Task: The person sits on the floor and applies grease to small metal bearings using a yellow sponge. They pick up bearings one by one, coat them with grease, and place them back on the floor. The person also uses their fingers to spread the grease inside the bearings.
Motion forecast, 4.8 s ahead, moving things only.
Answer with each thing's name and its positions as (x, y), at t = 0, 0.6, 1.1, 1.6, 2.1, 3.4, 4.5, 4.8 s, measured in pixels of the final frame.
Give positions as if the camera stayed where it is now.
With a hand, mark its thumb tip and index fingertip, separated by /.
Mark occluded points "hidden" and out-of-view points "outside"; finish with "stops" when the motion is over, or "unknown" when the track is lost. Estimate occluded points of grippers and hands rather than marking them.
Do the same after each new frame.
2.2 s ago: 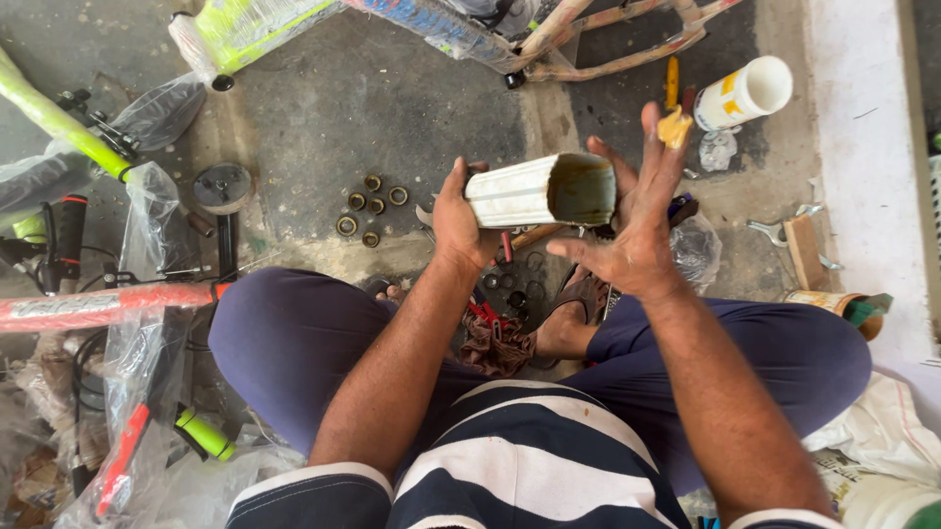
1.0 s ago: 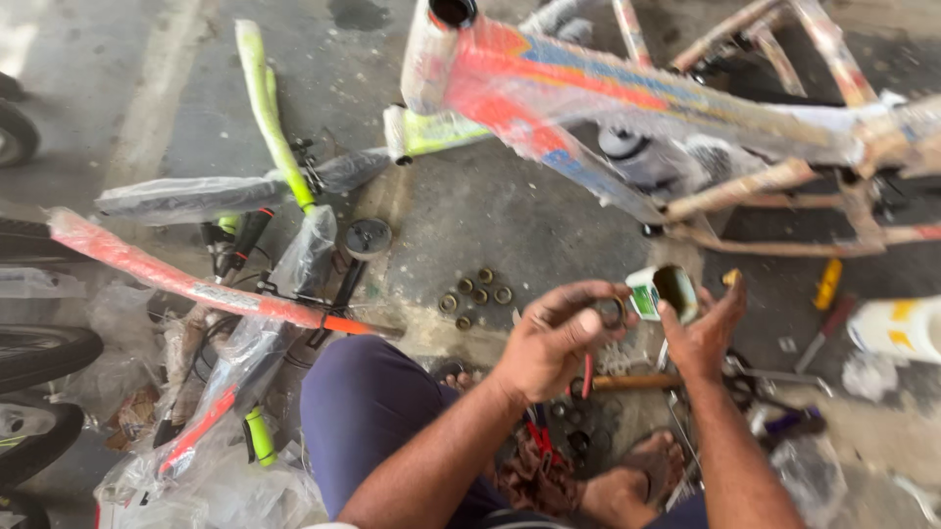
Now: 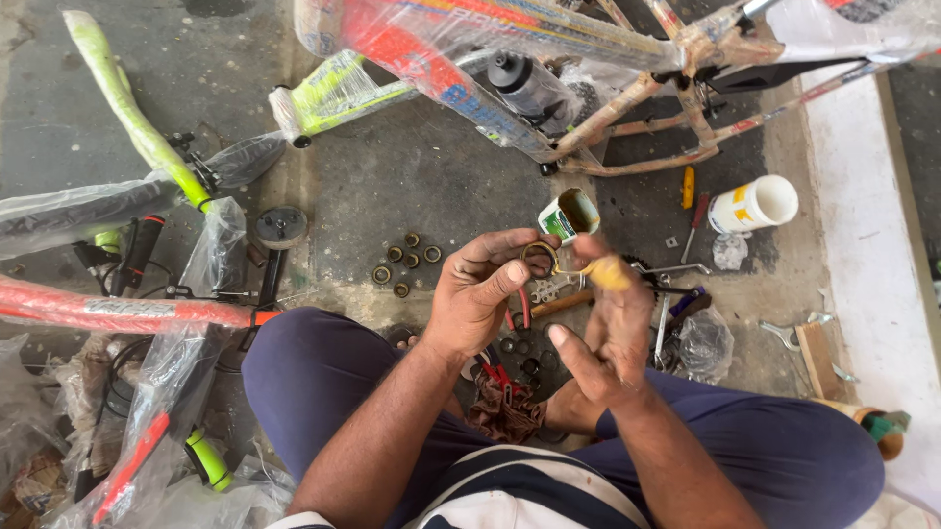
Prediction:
small metal bearing ring: (538, 260) (542, 262) (533, 254) (541, 260) (532, 253) (541, 267) (551, 278) (544, 276)
left hand: (516, 268)/(527, 238) (530, 275)/(526, 247) (524, 270)/(516, 241) (530, 274)/(527, 245) (522, 266)/(519, 238) (533, 281)/(533, 251) (543, 286)/(545, 260) (536, 282)/(539, 257)
right hand: (557, 330)/(609, 263) (529, 346)/(614, 274) (535, 348)/(614, 275) (564, 336)/(567, 261) (525, 349)/(582, 269) (537, 348)/(610, 295) (504, 386)/(567, 324) (512, 378)/(596, 315)

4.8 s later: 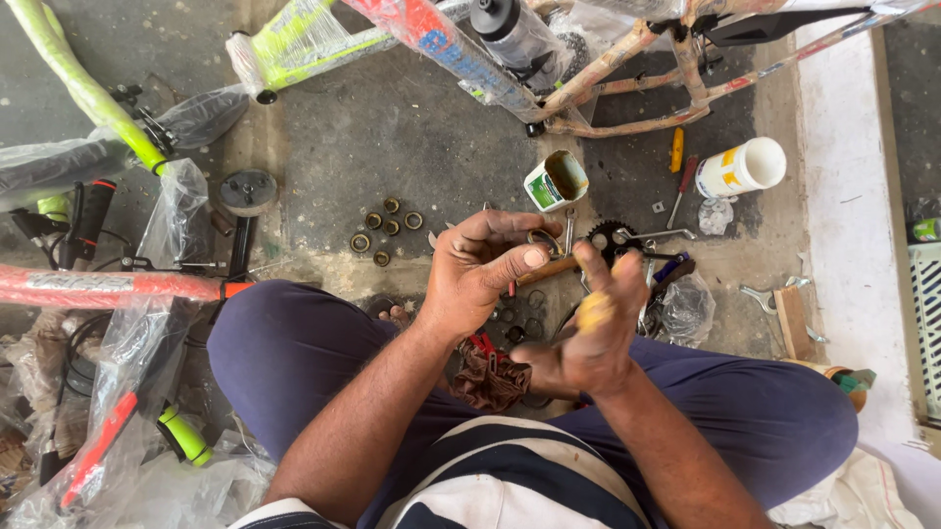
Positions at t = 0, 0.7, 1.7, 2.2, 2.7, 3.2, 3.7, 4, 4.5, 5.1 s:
small metal bearing ring: (543, 244) (541, 238) (528, 253) (517, 245) (525, 250) (432, 236) (373, 227) (346, 223) stops
left hand: (535, 251)/(537, 224) (539, 257)/(538, 218) (519, 241)/(536, 200) (507, 245)/(515, 200) (542, 272)/(534, 218) (420, 213)/(397, 200) (380, 214)/(357, 196) (493, 254)/(499, 248) (507, 303)/(504, 305) (566, 242)/(564, 231)
right hand: (508, 352)/(601, 287) (581, 383)/(668, 274) (675, 303)/(694, 170) (593, 355)/(668, 215) (722, 345)/(813, 203) (743, 288)/(736, 200) (771, 285)/(748, 235) (823, 286)/(783, 229) (909, 273)/(843, 204) (899, 374)/(863, 225)

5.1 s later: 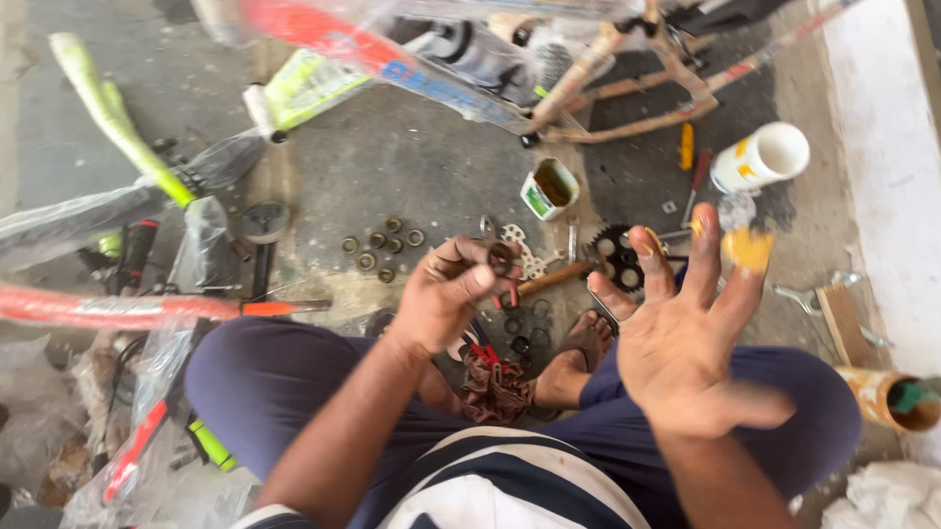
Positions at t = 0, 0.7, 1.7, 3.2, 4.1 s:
small metal bearing ring: (500, 259) (475, 300) stops
left hand: (489, 268)/(491, 256) (467, 314)/(467, 282) (459, 310)/(463, 280) (468, 311)/(477, 278) (460, 309)/(469, 274)
right hand: (782, 416)/(760, 251) (473, 482)/(579, 351) (468, 431)/(551, 321) (492, 432)/(579, 308) (470, 421)/(558, 320)

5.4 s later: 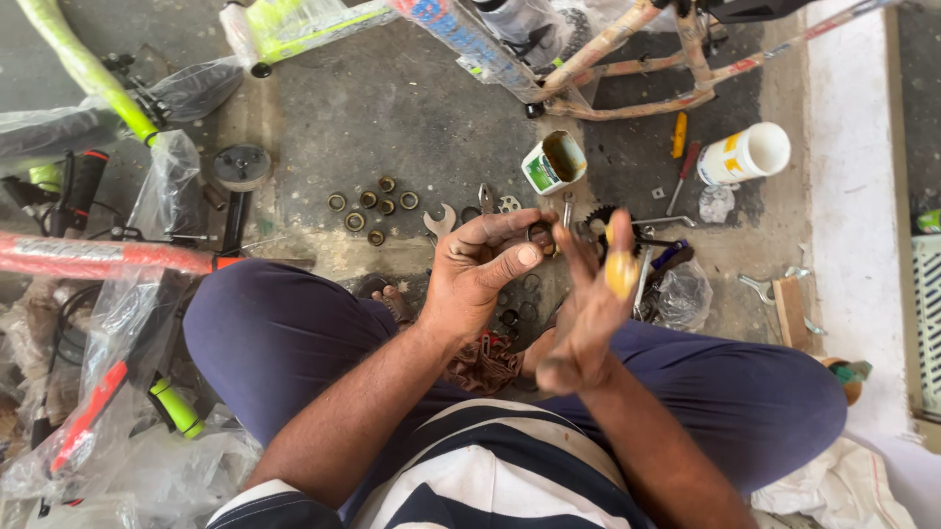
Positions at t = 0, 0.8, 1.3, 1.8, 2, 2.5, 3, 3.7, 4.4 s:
small metal bearing ring: (541, 238) (555, 260) (554, 249) (560, 253) (559, 247) (563, 259) (561, 257) (560, 257) (553, 251)
left hand: (526, 254)/(530, 220) (536, 274)/(549, 236) (537, 268)/(540, 228) (540, 257)/(546, 236) (537, 246)/(541, 234) (547, 276)/(547, 227) (550, 279)/(534, 216) (553, 286)/(534, 221) (538, 268)/(545, 229)
right hand: (539, 371)/(637, 271) (578, 283)/(700, 205) (530, 339)/(648, 287) (505, 362)/(578, 315) (501, 359)/(549, 323) (565, 354)/(685, 251) (569, 359)/(686, 283) (583, 281)/(648, 202) (554, 325)/(632, 259)

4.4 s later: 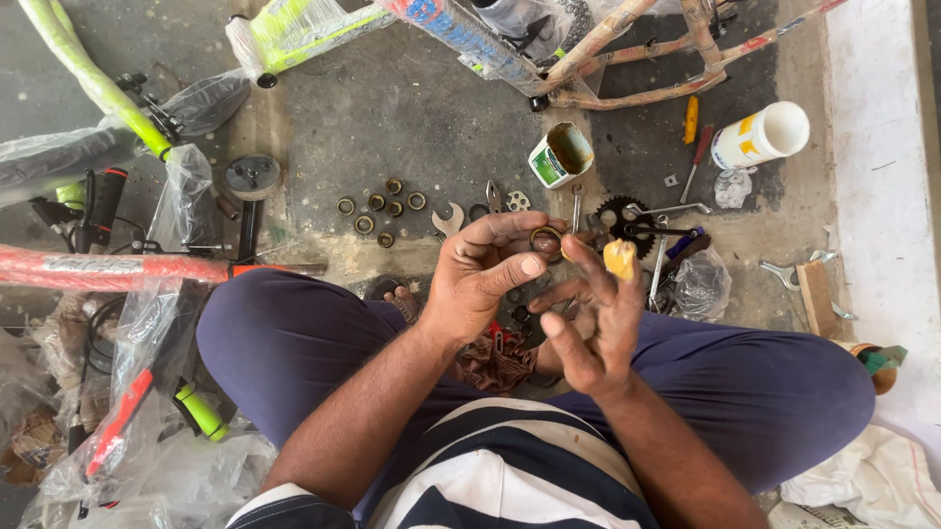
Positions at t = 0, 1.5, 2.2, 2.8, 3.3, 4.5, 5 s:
small metal bearing ring: (547, 242) (543, 252) (542, 247) (537, 254) (548, 265) (370, 212) (362, 206)
left hand: (533, 261)/(538, 221) (524, 264)/(534, 229) (533, 272)/(522, 232) (528, 270)/(541, 230) (543, 284)/(555, 248) (396, 200)/(377, 196) (389, 169)/(370, 156)
right hand: (553, 317)/(628, 246) (552, 318)/(635, 258) (528, 325)/(610, 277) (573, 327)/(677, 267) (520, 376)/(611, 271) (656, 236)/(733, 167) (655, 234)/(740, 174)

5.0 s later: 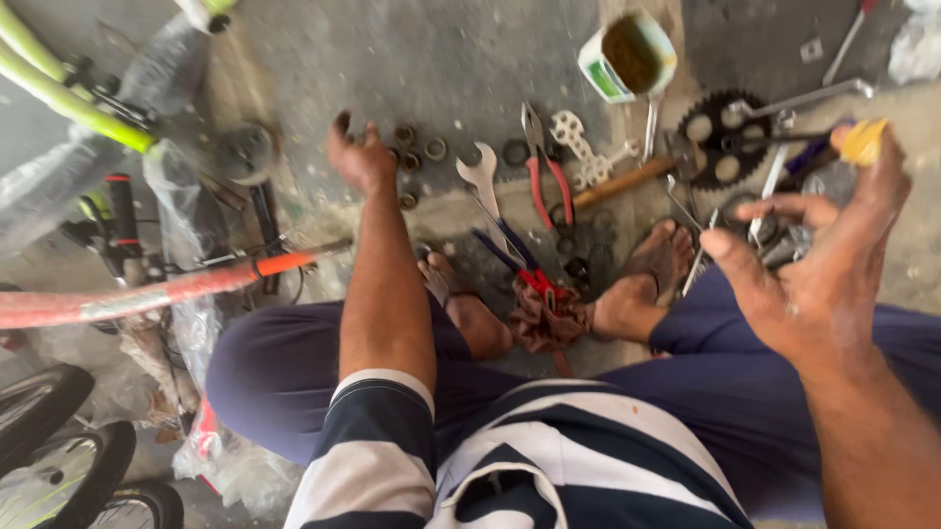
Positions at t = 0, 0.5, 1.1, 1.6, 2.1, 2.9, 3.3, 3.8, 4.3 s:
small metal bearing ring: hidden hidden hidden hidden (510, 281) (489, 357) (480, 367) (493, 339) (499, 383)
left hand: (369, 121)/(341, 109) (564, 338)/(574, 327) (549, 252)/(554, 241) (548, 256)/(546, 249) (508, 290)/(513, 263) (467, 376)/(482, 321) (453, 383)/(478, 331) (474, 358)/(492, 298) (480, 420)/(493, 348)
right hand: (707, 247)/(868, 160) (731, 259)/(918, 178) (716, 254)/(869, 178) (822, 285)/(829, 168) (940, 445)/(839, 288) outside/(545, 509) outside/(563, 435) (491, 526)/(604, 406) (525, 408)/(598, 273)

